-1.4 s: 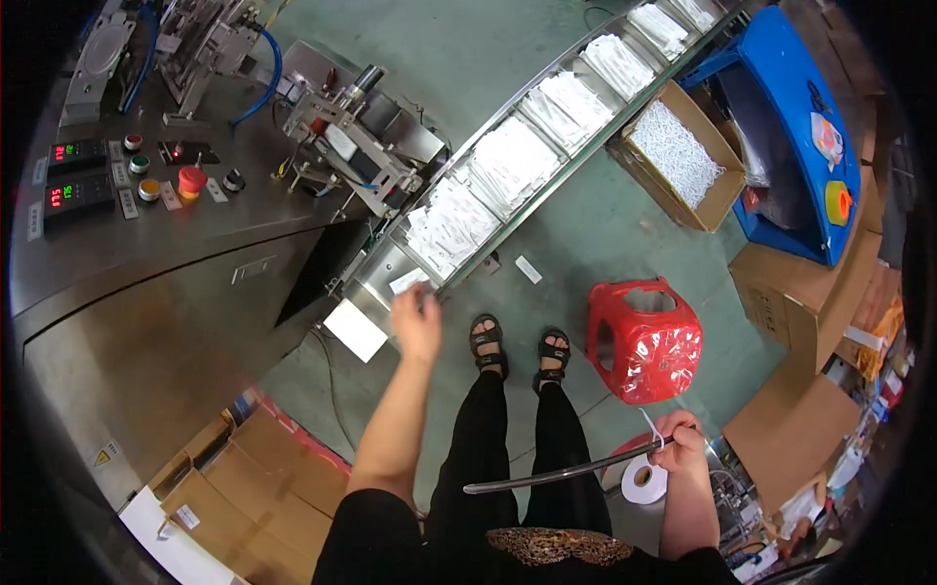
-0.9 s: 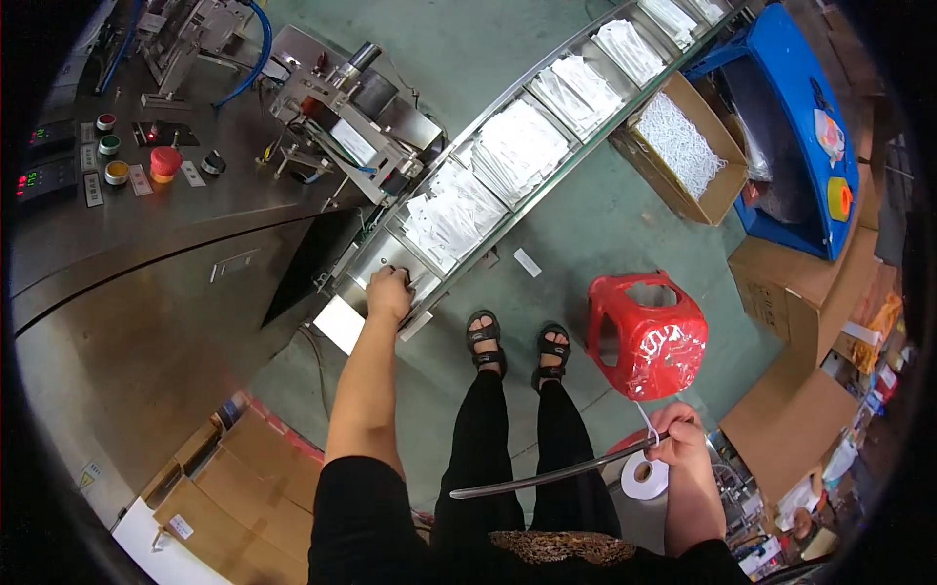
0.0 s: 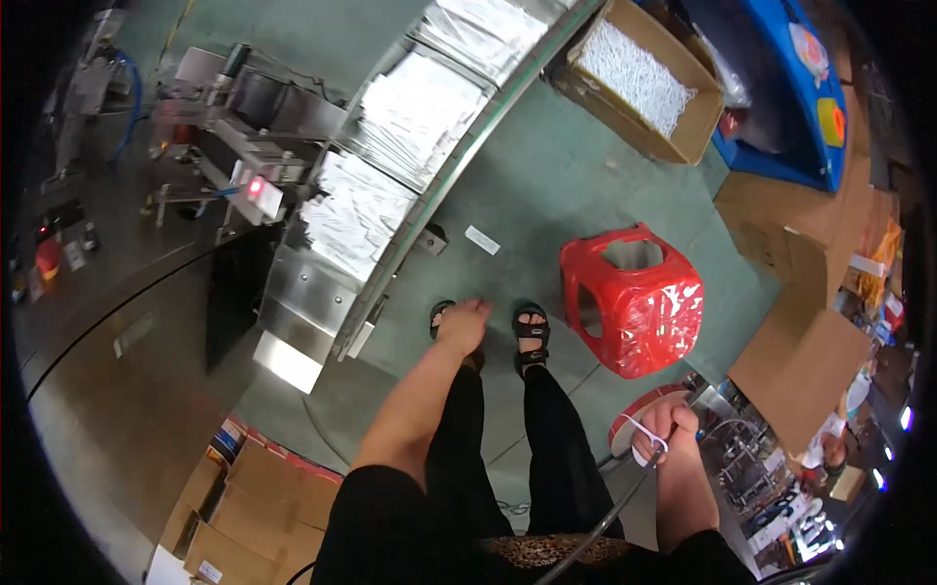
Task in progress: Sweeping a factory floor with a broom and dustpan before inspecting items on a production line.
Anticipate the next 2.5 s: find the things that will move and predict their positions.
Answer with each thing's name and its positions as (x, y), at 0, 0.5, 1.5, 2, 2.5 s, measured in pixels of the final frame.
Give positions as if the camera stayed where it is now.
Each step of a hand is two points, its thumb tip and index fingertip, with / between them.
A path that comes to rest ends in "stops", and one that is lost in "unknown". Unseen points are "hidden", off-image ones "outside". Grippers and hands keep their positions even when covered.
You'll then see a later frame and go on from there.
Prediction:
long dark rod with white tie: (608, 519) (614, 437) (596, 546) (591, 566) (633, 549)
left hand: (483, 319)/(488, 306) (492, 244)/(490, 238) (467, 296)/(439, 240) (462, 174)/(441, 129) (396, 122)/(398, 93)
right hand: (683, 411)/(668, 436) (661, 378)/(651, 392) (706, 426)/(689, 447) (725, 438)/(702, 462) (744, 452)/(717, 476)

